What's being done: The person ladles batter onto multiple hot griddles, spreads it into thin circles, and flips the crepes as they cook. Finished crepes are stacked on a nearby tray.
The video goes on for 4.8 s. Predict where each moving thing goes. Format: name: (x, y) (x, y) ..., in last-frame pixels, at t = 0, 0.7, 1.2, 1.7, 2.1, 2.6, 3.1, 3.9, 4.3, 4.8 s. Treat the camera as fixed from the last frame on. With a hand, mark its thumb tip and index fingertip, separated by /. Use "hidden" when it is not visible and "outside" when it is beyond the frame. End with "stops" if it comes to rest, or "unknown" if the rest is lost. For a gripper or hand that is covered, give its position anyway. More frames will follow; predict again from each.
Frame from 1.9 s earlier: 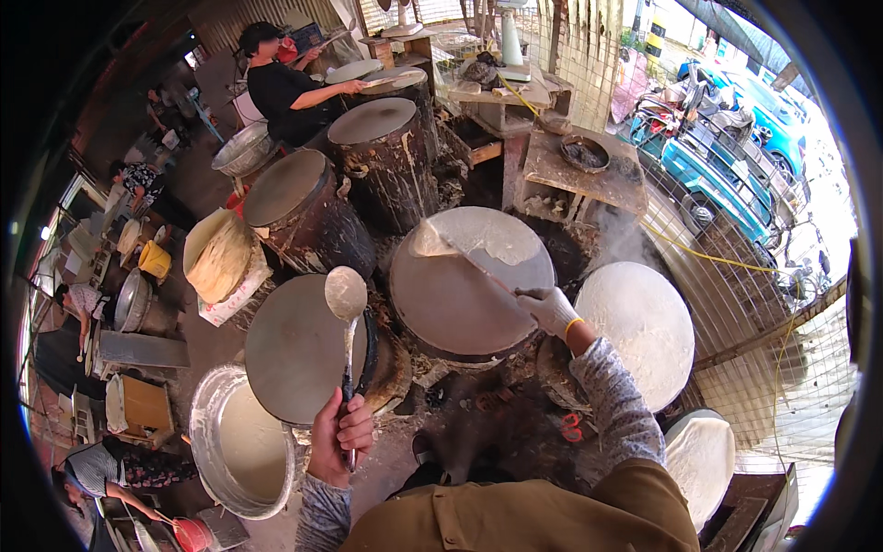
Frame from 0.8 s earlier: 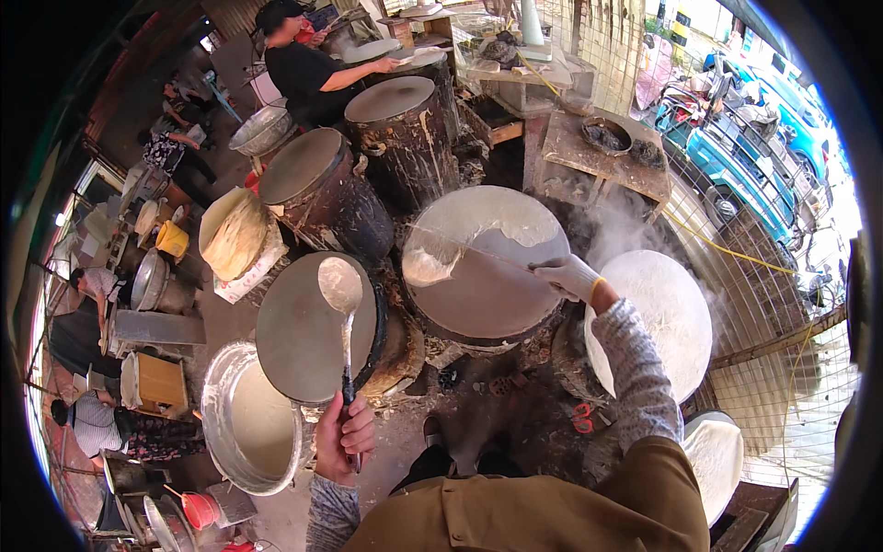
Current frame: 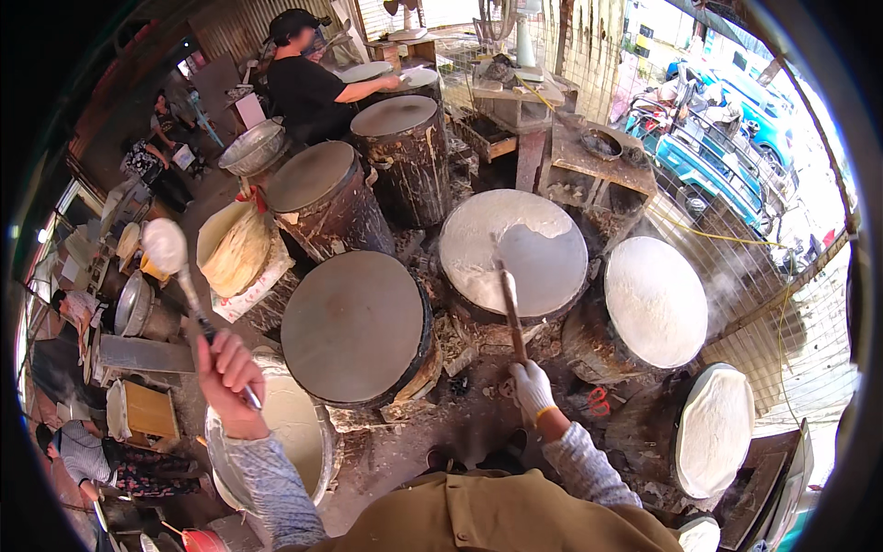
metal ladle with dark handle: (193, 301) (344, 340) (399, 331) (423, 325) (438, 319) (453, 315) (438, 326) (438, 325) (437, 331) (439, 334)
long flat wooden spreader: (512, 310) (514, 316) (505, 321) (532, 321) (574, 269) (577, 238) (578, 240) (561, 270) (559, 257) (540, 248)
left hand: (213, 332)/(226, 350) (334, 378)/(342, 403) (380, 372)/(390, 397) (405, 368)/(417, 393) (421, 363)/(434, 385) (437, 354)/(448, 379) (423, 365)/(434, 390) stops
right hand: (516, 364)/(514, 369) (512, 361)/(507, 371) (526, 362)/(523, 374) (565, 357)/(563, 374) (591, 324)/(597, 309) (583, 262)/(583, 254) (583, 276)/(583, 270) (574, 308)/(574, 301) (571, 298)/(571, 291) (554, 288)/(554, 281)

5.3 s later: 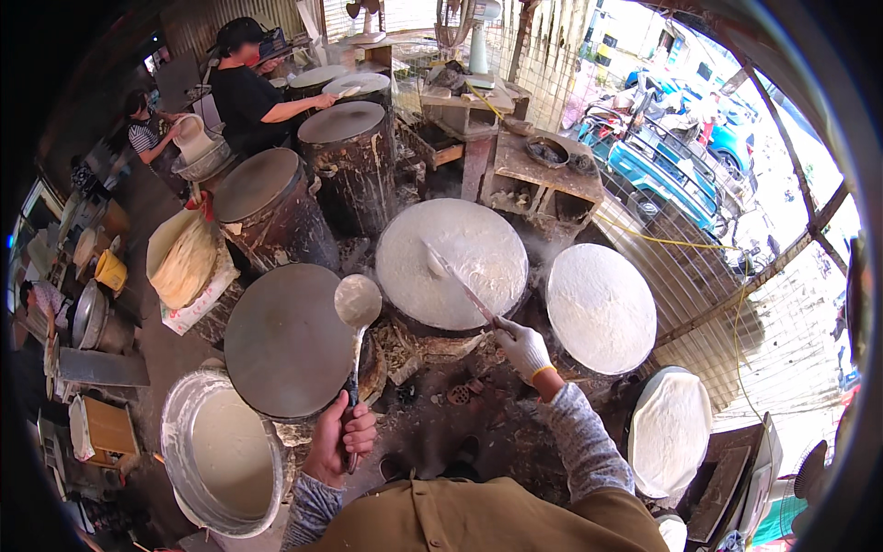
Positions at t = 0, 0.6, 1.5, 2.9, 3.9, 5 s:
metal ladle with dark handle: (369, 354) (369, 358) (420, 304) (231, 455) (247, 486) (239, 484)
long flat wooden spreader: (466, 290) (492, 307) (443, 318) (480, 312) (475, 316) (263, 403)
right hand: (501, 330)/(501, 319) (507, 364)/(510, 351) (461, 375)/(463, 368) (497, 365)/(503, 344) (495, 366)/(497, 350) (323, 456)/(326, 441)

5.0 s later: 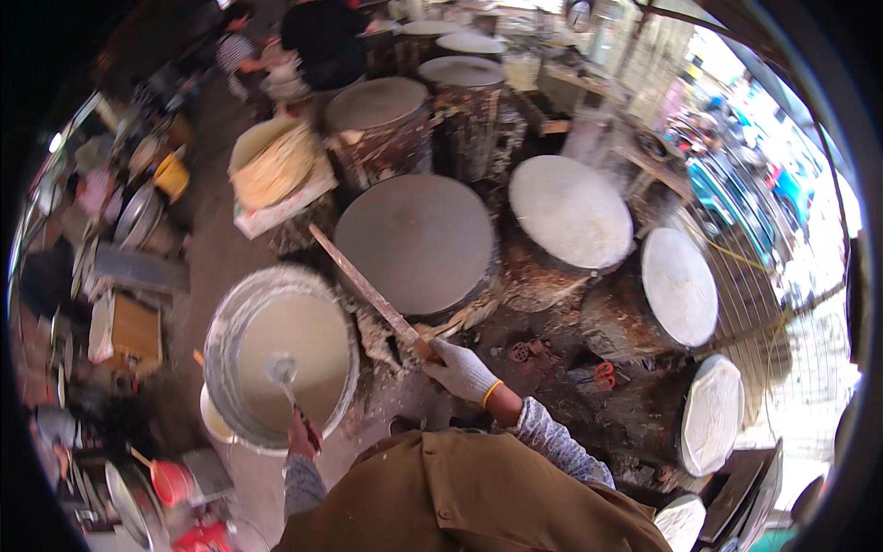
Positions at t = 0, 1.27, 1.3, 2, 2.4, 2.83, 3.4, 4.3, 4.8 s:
metal ladle with dark handle: (291, 396) (212, 349) (201, 342) (217, 369) (262, 272) (440, 213) (386, 183) (240, 336) (255, 350)
long flat wooden spreader: (375, 297) (264, 351) (254, 345) (288, 345) (403, 277) (495, 247) (465, 243) (429, 214) (424, 220)
left hand: (294, 406)/(307, 425) (215, 383)/(227, 401) (203, 381)/(217, 399) (213, 387)/(215, 402) (256, 306)/(263, 332) (428, 245)/(426, 270) (383, 230)/(370, 240) (232, 351)/(234, 360) (248, 367)/(252, 377)
right hand: (432, 361)/(434, 348) (308, 376)/(303, 368) (300, 371)/(295, 362) (343, 374)/(331, 357) (434, 363)/(437, 336) (498, 322)/(500, 304) (481, 315)/(486, 285) (431, 252)/(435, 245) (441, 259)/(441, 247)

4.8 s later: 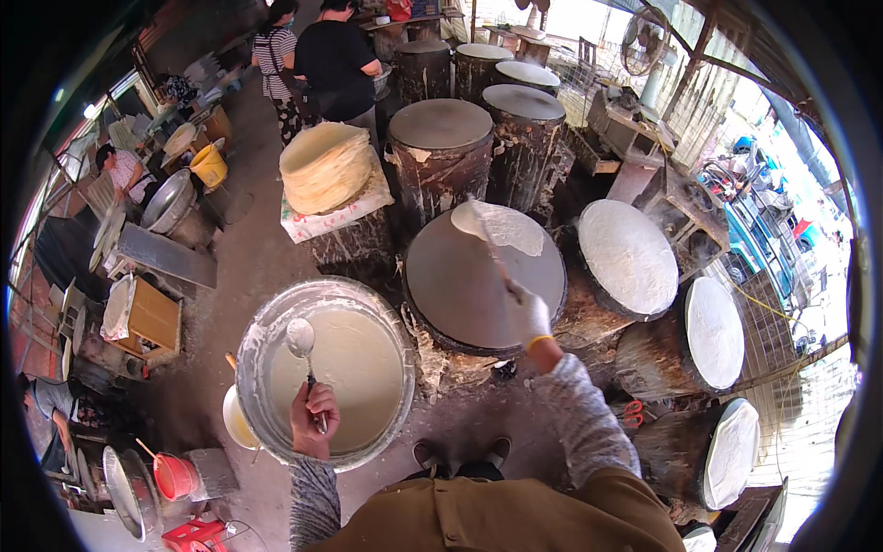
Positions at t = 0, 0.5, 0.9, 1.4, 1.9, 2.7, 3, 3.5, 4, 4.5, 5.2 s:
metal ladle with dark handle: (309, 367) (307, 380) (318, 388) (337, 393) (348, 391) (336, 386) (327, 388) (314, 395) (324, 396) (343, 391) (367, 367)
long flat wooden spreader: (495, 253) (529, 253) (511, 258) (499, 238) (483, 279) (467, 275) (470, 344) (483, 341) (520, 338) (543, 329) (547, 252)
left hand: (299, 384)/(302, 396) (304, 398)/(309, 410) (315, 406)/(324, 418) (334, 413)/(341, 428) (345, 414)/(353, 432) (331, 408)/(339, 422) (320, 408)/(326, 422) (308, 412)/(311, 427) (317, 413)/(320, 428) (338, 407)/(341, 423) (358, 389)/(364, 407)
right hand: (509, 293)/(509, 280) (542, 289)/(542, 280) (544, 279)/(539, 278) (541, 265)/(535, 268) (542, 288)/(534, 289) (513, 335)/(507, 336) (479, 388)/(478, 389) (485, 387)/(484, 396) (525, 388)/(524, 394) (565, 365)/(562, 376) (555, 294)/(556, 277)

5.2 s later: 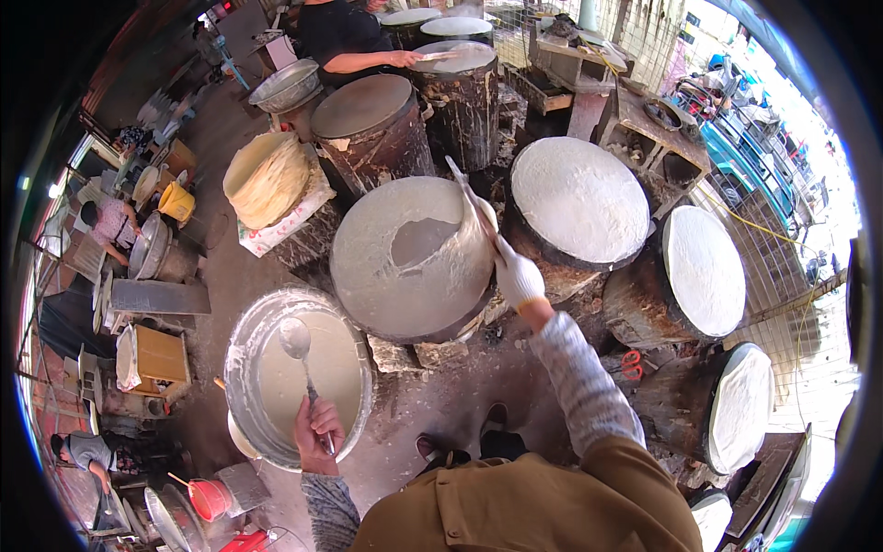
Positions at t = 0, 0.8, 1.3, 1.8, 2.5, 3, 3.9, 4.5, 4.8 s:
metal ladle with dark handle: (306, 374) (293, 378) (271, 379) (315, 369) (388, 310) (269, 373) (360, 389) (522, 399) (656, 432)
long flat wooden spreader: (479, 214) (455, 236) (431, 276) (422, 277) (418, 315) (400, 332) (488, 393) (699, 459) (711, 481)
left hand: (302, 396)/(309, 412) (293, 405)/(302, 419) (275, 409)/(284, 424) (315, 398)/(326, 419) (403, 324)/(421, 342) (283, 397)/(296, 416) (252, 365)/(262, 374) (512, 451)/(487, 457) (599, 507)/(575, 506)
right hand: (497, 259)/(496, 239) (477, 286)/(477, 272) (458, 327)/(458, 309) (474, 310)/(471, 299) (458, 368)/(457, 356) (443, 358)/(436, 338) (478, 458)/(487, 442) (655, 490)/(651, 483) (675, 503)/(678, 495)

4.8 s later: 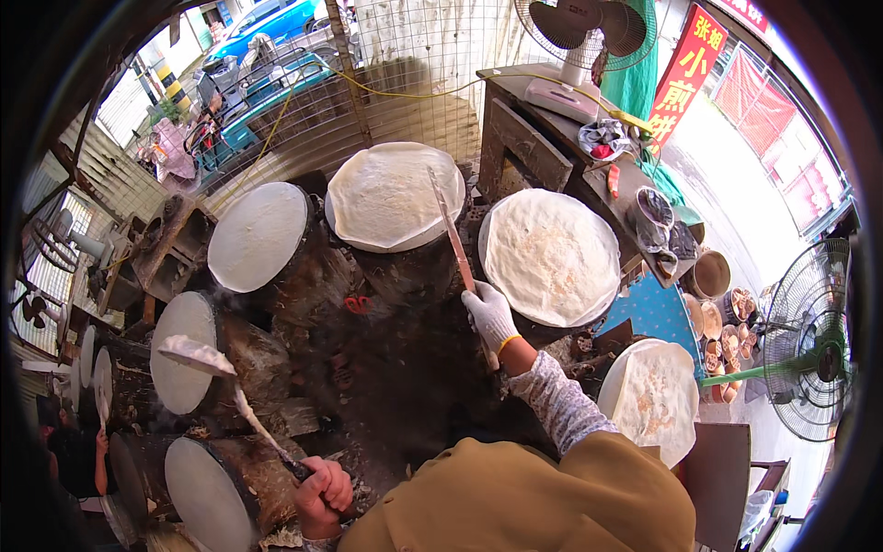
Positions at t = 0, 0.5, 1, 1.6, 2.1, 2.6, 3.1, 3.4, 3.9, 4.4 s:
metal ladle with dark handle: (248, 411) (347, 355) (353, 359) (397, 385) (381, 380) (372, 377) (370, 377) (366, 380) (373, 381) (374, 378)
long flat wooden spreader: (455, 241) (473, 272) (432, 356) (514, 321) (549, 289) (548, 288) (555, 284) (555, 285) (548, 286) (569, 279)
left hand: (319, 470)/(321, 486) (364, 409)/(374, 430) (357, 400)/(369, 420) (384, 408)/(393, 432) (371, 405)/(383, 429) stops
right hand: (468, 295)/(467, 285) (505, 336)/(499, 310) (505, 417)/(501, 391) (534, 406)/(541, 397) (566, 344)/(568, 327) (556, 347)/(561, 331) (571, 342)/(573, 324) (565, 341)/(571, 326) (563, 339)/(564, 324) (579, 331)/(584, 313)

